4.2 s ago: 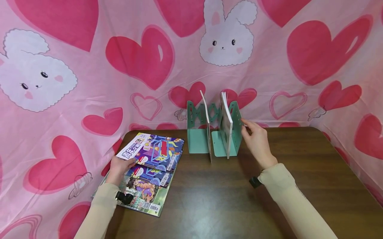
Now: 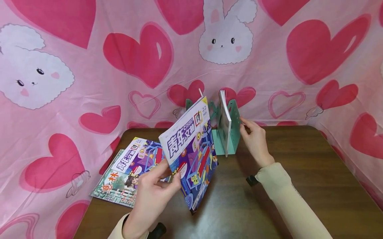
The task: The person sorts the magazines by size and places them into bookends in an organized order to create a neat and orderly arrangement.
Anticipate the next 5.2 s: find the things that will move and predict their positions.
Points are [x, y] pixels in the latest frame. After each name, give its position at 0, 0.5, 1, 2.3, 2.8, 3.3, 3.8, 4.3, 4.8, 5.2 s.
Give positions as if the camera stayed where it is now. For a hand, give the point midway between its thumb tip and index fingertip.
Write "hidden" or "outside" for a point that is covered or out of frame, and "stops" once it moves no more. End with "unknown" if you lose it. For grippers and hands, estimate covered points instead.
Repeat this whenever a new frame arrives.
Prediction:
purple illustrated magazine: [191, 154] [208, 146] [210, 138] [217, 118] [218, 118] [216, 119] [211, 118] [210, 118] [211, 118] [207, 120]
thin white-edged magazine: [201, 93] [201, 93] [201, 93] [205, 118] [202, 119] [200, 119] [200, 118] [197, 119] stops
left hand: [182, 168] [200, 157] [205, 146] [216, 127] [217, 127] [216, 130] [213, 131] [210, 131] [213, 133] [210, 135]

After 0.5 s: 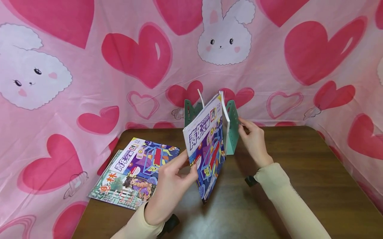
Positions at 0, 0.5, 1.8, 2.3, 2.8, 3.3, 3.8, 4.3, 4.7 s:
purple illustrated magazine: [207, 146] [209, 139] [216, 118] [216, 118] [214, 119] [210, 118] [209, 118] [210, 118] [206, 121]
thin white-edged magazine: [201, 98] [201, 98] [204, 118] [200, 119] [199, 119] [199, 119] [196, 119] stops
left hand: [198, 157] [203, 146] [214, 128] [216, 127] [215, 130] [212, 131] [208, 131] [212, 133] [209, 135]

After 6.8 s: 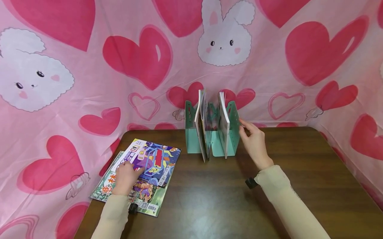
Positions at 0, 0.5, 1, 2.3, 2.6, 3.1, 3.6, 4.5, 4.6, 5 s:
purple illustrated magazine: [147, 161] [147, 161] [147, 161] [147, 160] [147, 159] [147, 157] [147, 156] [148, 145] [147, 144] [147, 142]
left hand: [134, 168] [125, 172] [118, 168] [122, 164] [124, 158] [129, 158] [129, 156] [134, 146] stops

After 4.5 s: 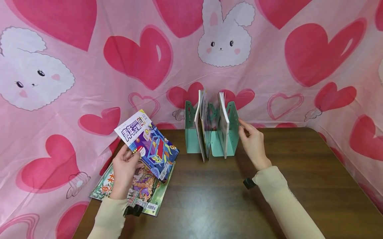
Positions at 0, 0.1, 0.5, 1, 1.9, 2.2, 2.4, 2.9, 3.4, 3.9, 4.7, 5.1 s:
purple illustrated magazine: [148, 145] [148, 143] [148, 141] [154, 144] [171, 155] [177, 157] [183, 159] [194, 150] [200, 136] [207, 126] [211, 118] [211, 116]
left hand: [134, 146] [135, 146] [137, 147] [143, 150] [159, 165] [165, 168] [170, 170] [182, 160] [191, 147] [201, 135] [209, 126] [211, 125]

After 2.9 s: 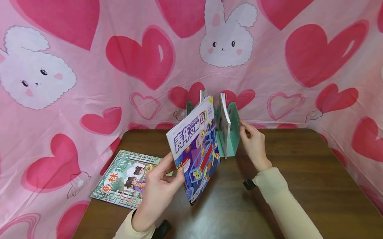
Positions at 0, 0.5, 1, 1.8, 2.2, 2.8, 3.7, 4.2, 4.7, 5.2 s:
purple illustrated magazine: [204, 95] [204, 95] [204, 95] [204, 95] [204, 95] [204, 95] [204, 95] [204, 95] [202, 120] [203, 121]
purple illustrated magazine: [196, 150] [201, 136] [208, 126] [212, 118] [213, 117] [212, 119] [214, 121] [208, 121] stops
thin white-edged magazine: [200, 96] [200, 96] [200, 96] [200, 96] [200, 96] [200, 96] [200, 96] [200, 96] [195, 121] [200, 121]
left hand: [184, 160] [193, 147] [203, 135] [211, 127] [213, 125] [213, 129] [213, 132] [209, 134] [201, 133] [205, 132]

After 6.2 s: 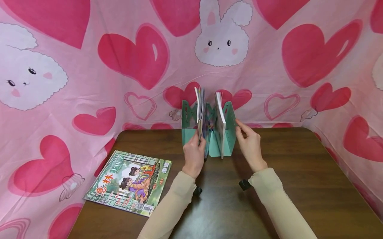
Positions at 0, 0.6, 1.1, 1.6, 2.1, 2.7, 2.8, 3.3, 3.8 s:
left hand: [202, 134] [205, 135] [209, 146] [206, 148] [189, 155] [149, 161] [142, 163] [107, 178] [97, 191]

